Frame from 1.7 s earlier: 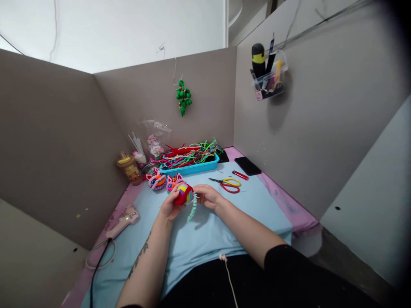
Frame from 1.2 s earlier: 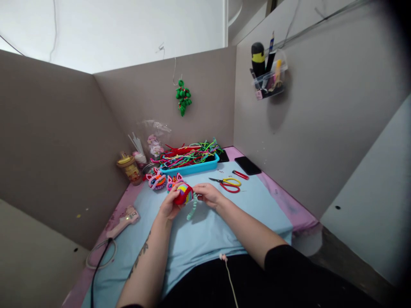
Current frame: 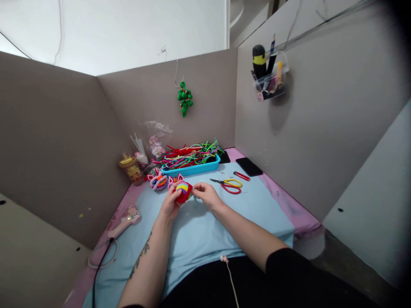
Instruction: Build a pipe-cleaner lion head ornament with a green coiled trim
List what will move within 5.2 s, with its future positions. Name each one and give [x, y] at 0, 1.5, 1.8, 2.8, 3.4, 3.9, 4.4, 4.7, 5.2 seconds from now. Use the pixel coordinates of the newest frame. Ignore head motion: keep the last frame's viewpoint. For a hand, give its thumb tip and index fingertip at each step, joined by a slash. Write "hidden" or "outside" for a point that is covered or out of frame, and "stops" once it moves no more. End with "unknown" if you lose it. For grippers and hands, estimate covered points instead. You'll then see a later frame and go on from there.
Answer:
red pipe-cleaner lion head with green coiled trim: [184, 192] [184, 195] [184, 194] [189, 186] [185, 184] [187, 186] [187, 185] stops

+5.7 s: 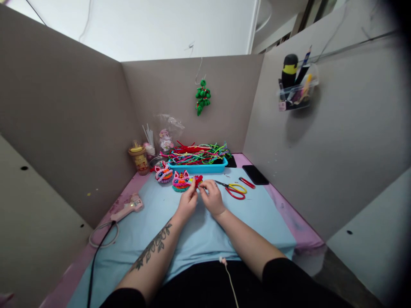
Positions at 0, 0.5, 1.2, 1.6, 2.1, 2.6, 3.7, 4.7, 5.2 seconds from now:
red pipe-cleaner lion head with green coiled trim: [198, 181] [198, 182] [198, 182] [198, 185] [198, 185] [197, 185] [195, 186] stops
left hand: [197, 193]/[195, 179] [199, 196]/[197, 181] [202, 196]/[195, 178] [203, 195]/[193, 180] [197, 192]/[196, 189] [199, 194]/[199, 187] [196, 187]/[192, 188] [198, 189]/[191, 188] [198, 189]/[189, 190]

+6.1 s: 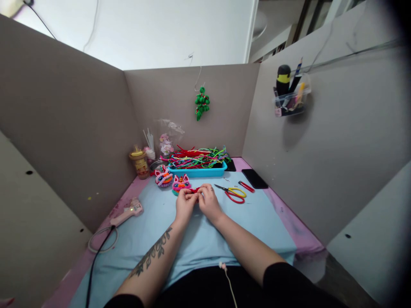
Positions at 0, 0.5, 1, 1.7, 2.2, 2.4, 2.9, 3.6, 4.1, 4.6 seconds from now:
left hand: [199, 194]/[191, 193] [198, 195]/[189, 193] [198, 195]/[187, 194] [196, 194]/[186, 192] [188, 189]/[184, 187] [185, 188]/[184, 187] [186, 189]/[184, 180] [194, 193]/[192, 183] [189, 189]/[188, 184] [187, 190]/[186, 181]
right hand: [201, 194]/[197, 194] [200, 194]/[196, 194] [200, 194]/[195, 194] [200, 193]/[193, 190] [194, 199]/[187, 190] [195, 200]/[187, 195] [196, 196]/[198, 183] [200, 192]/[201, 185] [198, 194]/[199, 185] [201, 193]/[199, 190]

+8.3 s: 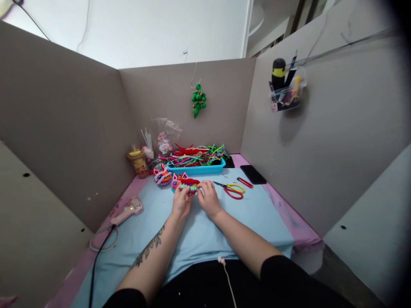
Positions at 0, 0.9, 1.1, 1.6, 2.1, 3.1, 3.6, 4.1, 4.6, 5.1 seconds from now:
left hand: [190, 187]/[186, 186] [195, 189]/[186, 181] [196, 190]/[184, 181] [195, 189]/[184, 181] [187, 184]/[184, 183] [186, 186]/[186, 183] [186, 186]/[186, 184] [192, 187]/[181, 181] [195, 189]/[182, 178] [198, 190]/[186, 178]
right hand: [199, 190]/[196, 188] [198, 190]/[195, 187] [199, 190]/[195, 187] [198, 190]/[194, 188] [203, 189]/[200, 180] [200, 189]/[197, 186] [199, 189]/[199, 183] [200, 191]/[197, 187] [200, 189]/[198, 186] [202, 188]/[200, 187]

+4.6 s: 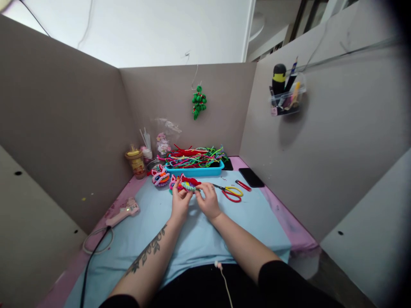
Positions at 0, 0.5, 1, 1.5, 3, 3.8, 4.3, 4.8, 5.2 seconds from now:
left hand: [194, 191]/[181, 179] [197, 192]/[184, 180] [198, 192]/[185, 180] [190, 188]/[185, 182] [181, 188]/[181, 186] [184, 188]/[183, 186] [181, 187]/[183, 185] [191, 192]/[185, 186] [193, 192]/[186, 186]

